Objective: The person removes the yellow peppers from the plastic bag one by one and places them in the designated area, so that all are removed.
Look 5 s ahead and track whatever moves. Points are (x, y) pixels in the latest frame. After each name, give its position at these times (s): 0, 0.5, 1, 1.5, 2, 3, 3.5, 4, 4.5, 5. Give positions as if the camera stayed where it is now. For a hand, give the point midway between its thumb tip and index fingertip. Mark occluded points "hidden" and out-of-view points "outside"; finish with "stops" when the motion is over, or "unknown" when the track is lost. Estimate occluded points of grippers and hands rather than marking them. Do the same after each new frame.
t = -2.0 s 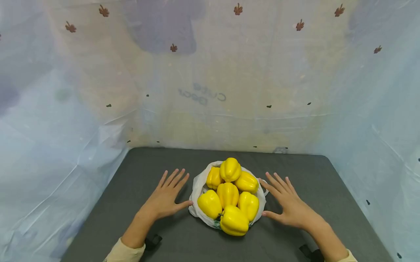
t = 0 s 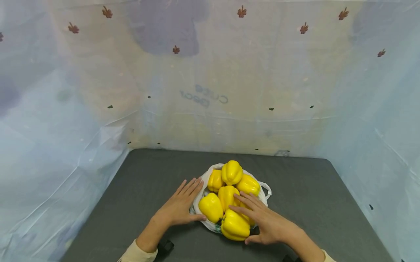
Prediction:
yellow bell pepper: (236, 226) (235, 225) (237, 218) (243, 206) (257, 189) (273, 176) stops

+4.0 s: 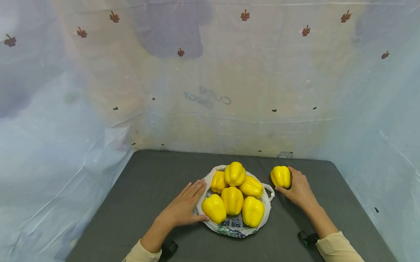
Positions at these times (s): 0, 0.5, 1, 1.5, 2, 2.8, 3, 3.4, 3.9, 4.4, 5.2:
yellow bell pepper: (235, 174) (235, 174) (235, 174) (235, 174) (235, 174) (235, 174) (235, 174) (235, 173) (235, 174) (235, 172) (243, 172)
right hand: (281, 178) (280, 178) (278, 176) (264, 174) (249, 177) (237, 177) (236, 177) (236, 177) (236, 177) (236, 175) (244, 174)

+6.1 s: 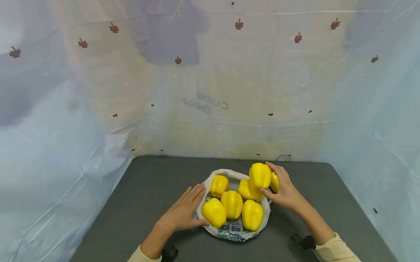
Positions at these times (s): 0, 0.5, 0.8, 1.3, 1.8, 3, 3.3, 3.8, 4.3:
yellow bell pepper: (260, 176) (273, 175) (280, 176) (288, 175) (294, 175) (299, 180) stops
right hand: (261, 177) (274, 176) (281, 177) (289, 176) (295, 176) (300, 182) stops

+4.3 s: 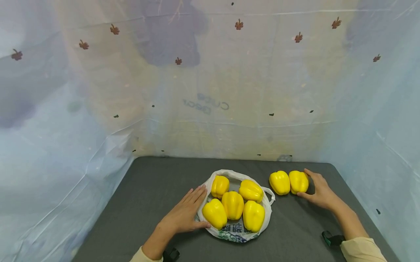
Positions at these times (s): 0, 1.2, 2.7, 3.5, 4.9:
right hand: (300, 183) (284, 190) (255, 217) stops

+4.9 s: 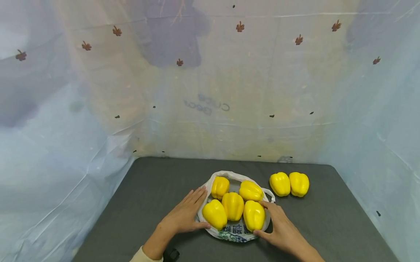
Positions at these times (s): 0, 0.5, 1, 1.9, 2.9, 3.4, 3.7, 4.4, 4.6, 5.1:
yellow bell pepper: (254, 216) (254, 216) (258, 215) (274, 202) (298, 188) (308, 183) (313, 182) (321, 181) (322, 182) (319, 187)
right hand: (254, 218) (254, 218) (258, 216) (275, 204) (299, 190) (310, 185) (315, 184) (323, 183) (322, 184) (320, 189)

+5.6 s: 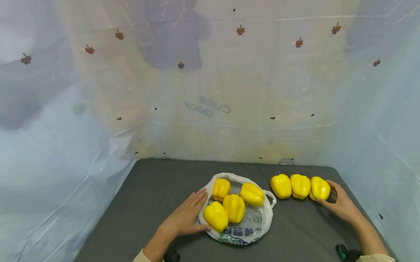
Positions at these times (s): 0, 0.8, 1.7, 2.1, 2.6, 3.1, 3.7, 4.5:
right hand: (321, 191) (323, 188) (304, 185) (287, 188) (273, 190) (259, 189) (250, 191) (253, 197)

